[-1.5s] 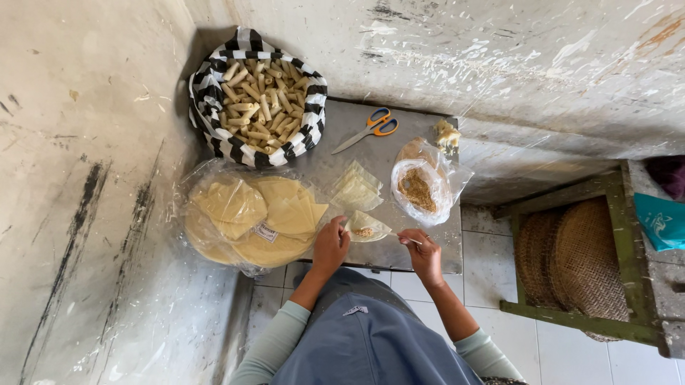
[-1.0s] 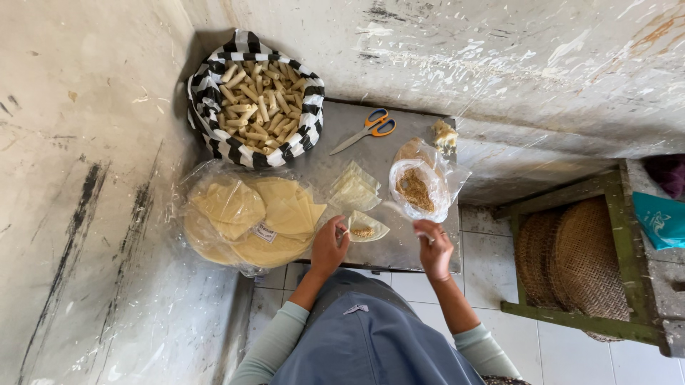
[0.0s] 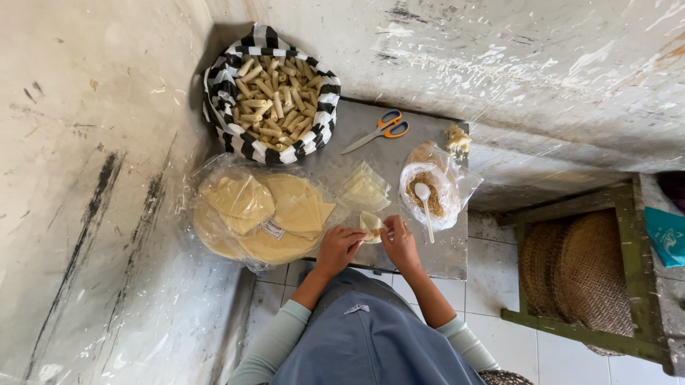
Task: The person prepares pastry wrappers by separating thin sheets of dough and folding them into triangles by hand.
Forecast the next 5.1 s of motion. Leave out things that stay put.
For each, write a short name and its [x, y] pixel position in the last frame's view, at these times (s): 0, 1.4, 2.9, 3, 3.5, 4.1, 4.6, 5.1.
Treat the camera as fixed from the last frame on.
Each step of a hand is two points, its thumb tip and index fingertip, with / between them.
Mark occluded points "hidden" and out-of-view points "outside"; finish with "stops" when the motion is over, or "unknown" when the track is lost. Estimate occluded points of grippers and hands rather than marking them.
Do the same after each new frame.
left hand: [360, 242]/[364, 235] [359, 242]/[363, 235] [361, 224]/[355, 221] [362, 225]/[357, 222] [363, 232]/[357, 232] [367, 243]/[360, 235] [367, 232]/[363, 225] [359, 221]/[361, 220]
right hand: [379, 230]/[385, 223] [380, 243]/[375, 233] [372, 226]/[376, 221] [373, 225]/[374, 220] [371, 233]/[372, 230] [375, 247]/[373, 240] [371, 237]/[371, 232] [374, 223]/[369, 222]

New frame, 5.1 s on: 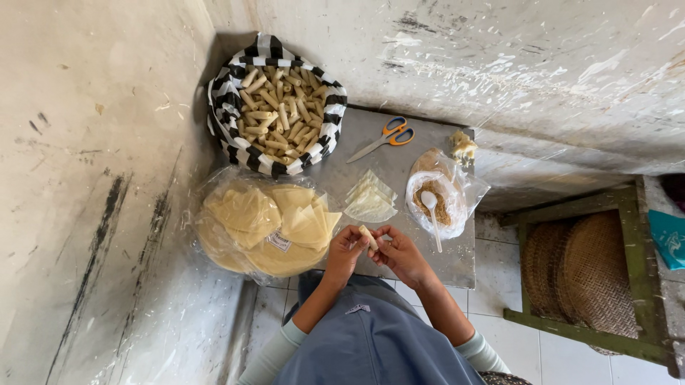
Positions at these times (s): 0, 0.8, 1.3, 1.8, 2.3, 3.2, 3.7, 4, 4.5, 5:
white plastic spoon: [432, 216] [435, 202] [438, 205] [445, 215] [404, 234] [439, 214] stops
triangular pastry wrapper: [368, 237] [258, 99] hidden hidden hidden hidden hidden hidden hidden hidden
triangular pastry wrapper: hidden [370, 200] [370, 200] [370, 200] [374, 229] [379, 232] [373, 228] stops
left hand: [367, 237]/[369, 235] [270, 99]/[254, 105] [258, 107]/[256, 94] [378, 242]/[373, 216] [365, 251]/[364, 236] [362, 241]/[357, 234] [364, 248]/[365, 234] [364, 245]/[365, 238] [366, 233]/[362, 230] [368, 236]/[365, 231]
right hand: [382, 239]/[377, 237] [435, 219]/[435, 210] [451, 211]/[445, 206] [464, 225]/[456, 220] [423, 238]/[412, 234] [444, 237]/[441, 219] [386, 233]/[393, 228] [370, 240]/[375, 231] [372, 232]/[372, 227] [376, 237]/[376, 229]

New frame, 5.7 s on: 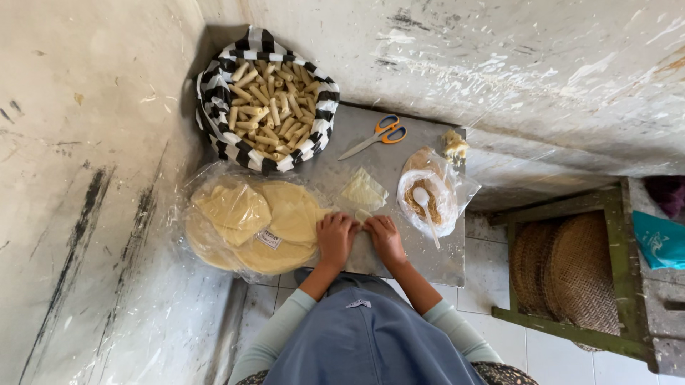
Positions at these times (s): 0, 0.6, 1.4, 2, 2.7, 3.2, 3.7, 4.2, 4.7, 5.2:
white plastic spoon: [427, 213] [427, 213] [425, 211] [426, 197] [434, 198] [442, 206] [450, 218] [401, 232] [402, 244] [431, 216]
triangular pastry wrapper: [361, 221] [360, 244] [343, 201] hidden hidden hidden hidden hidden hidden hidden
triangular pastry wrapper: hidden hidden [361, 187] [361, 187] [365, 187] [366, 188] [400, 205] [376, 224] [372, 226] [367, 227]
left hand: [360, 229]/[356, 226] [357, 244]/[348, 234] [350, 202]/[347, 200] [320, 156]/[315, 148] [351, 193]/[343, 190] [351, 190]/[345, 191] [380, 203]/[376, 203] [359, 224]/[352, 216] [356, 231]/[349, 220] [336, 229]/[327, 215]
right hand: [369, 228]/[369, 223] [376, 249]/[364, 243] [444, 246]/[430, 219] [424, 203]/[427, 198] [445, 201]/[443, 201] [453, 210]/[450, 209] [465, 225]/[461, 223] [414, 236]/[409, 232] [409, 256]/[411, 249] [437, 238]/[431, 220]

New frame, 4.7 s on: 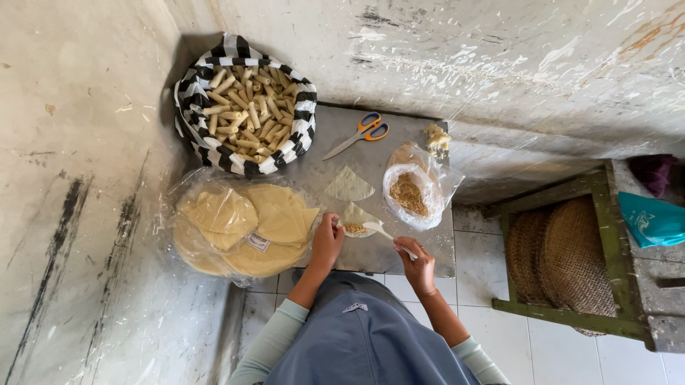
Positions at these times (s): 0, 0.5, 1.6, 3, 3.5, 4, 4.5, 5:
white plastic spoon: [387, 235] [415, 207] stops
small pastry scrap: hidden hidden [322, 218] [353, 227] [356, 230] stops
left hand: [344, 227]/[337, 217] [322, 226]/[312, 213] [320, 215]/[316, 213] [353, 226]/[353, 213] [345, 228]/[339, 225] [343, 229]/[332, 222] [347, 227]/[335, 218] [351, 236]/[344, 221]
right hand: [397, 247]/[398, 240] [423, 228]/[415, 211] [367, 227]/[368, 210] [358, 224]/[359, 221] [366, 222]/[367, 213] [373, 223]/[379, 215] [364, 224]/[375, 214] [362, 226]/[371, 206]

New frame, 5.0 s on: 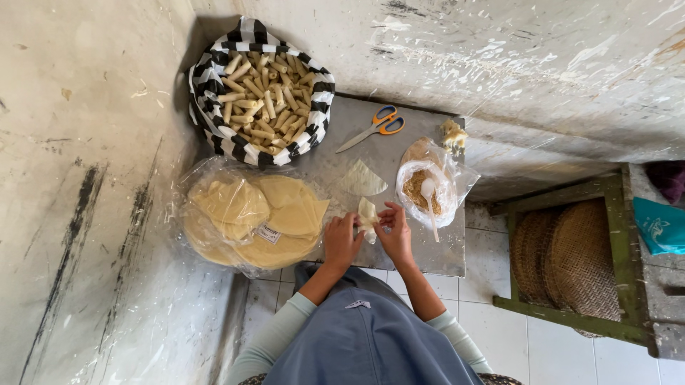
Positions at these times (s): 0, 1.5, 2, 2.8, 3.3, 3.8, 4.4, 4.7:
left hand: [364, 233]/[358, 219] [357, 223]/[354, 219] [361, 225]/[355, 222] [362, 222]/[357, 220] [360, 219]/[356, 215] [360, 219]/[356, 218] [353, 212]/[349, 200] [366, 212]/[363, 201]
right hand: [375, 224]/[386, 204] [370, 226]/[367, 210] [366, 220]/[368, 217] [368, 219]/[367, 216] [370, 222]/[369, 217] [368, 221]/[369, 218] [378, 226]/[369, 202] [400, 216]/[387, 187]

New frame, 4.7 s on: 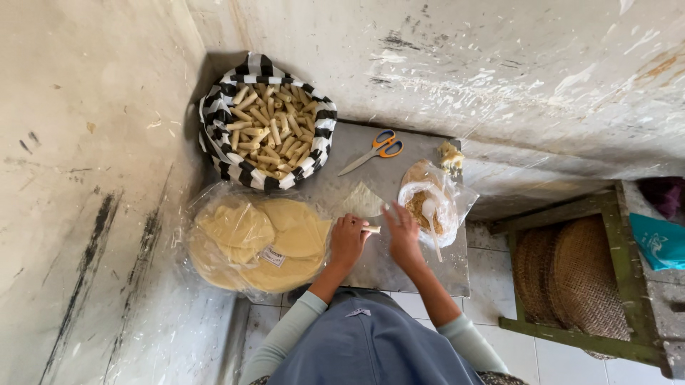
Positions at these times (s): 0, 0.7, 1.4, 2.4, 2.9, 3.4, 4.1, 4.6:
white plastic spoon: [432, 226] [423, 219] [449, 220] [451, 234] [395, 242] [428, 235] [429, 226] [429, 226]
triangular pastry wrapper: [369, 229] [313, 189] [240, 137] stops
triangular pastry wrapper: [363, 201] [363, 201] [369, 199] [379, 231] [371, 232] [372, 230] [374, 229] [367, 226]
left hand: [369, 234]/[365, 223] [272, 129]/[253, 117] [357, 200]/[349, 198] [363, 231]/[359, 223] [354, 236]/[347, 226] [358, 241]/[355, 223] [358, 247]/[366, 237] [359, 247]/[366, 239]
right hand: [401, 236]/[388, 208] [426, 235]/[423, 224] [455, 221]/[457, 217] [467, 240]/[465, 237] [401, 247]/[399, 242] [429, 241]/[428, 236] [387, 239]/[393, 227] [371, 242]/[373, 230]

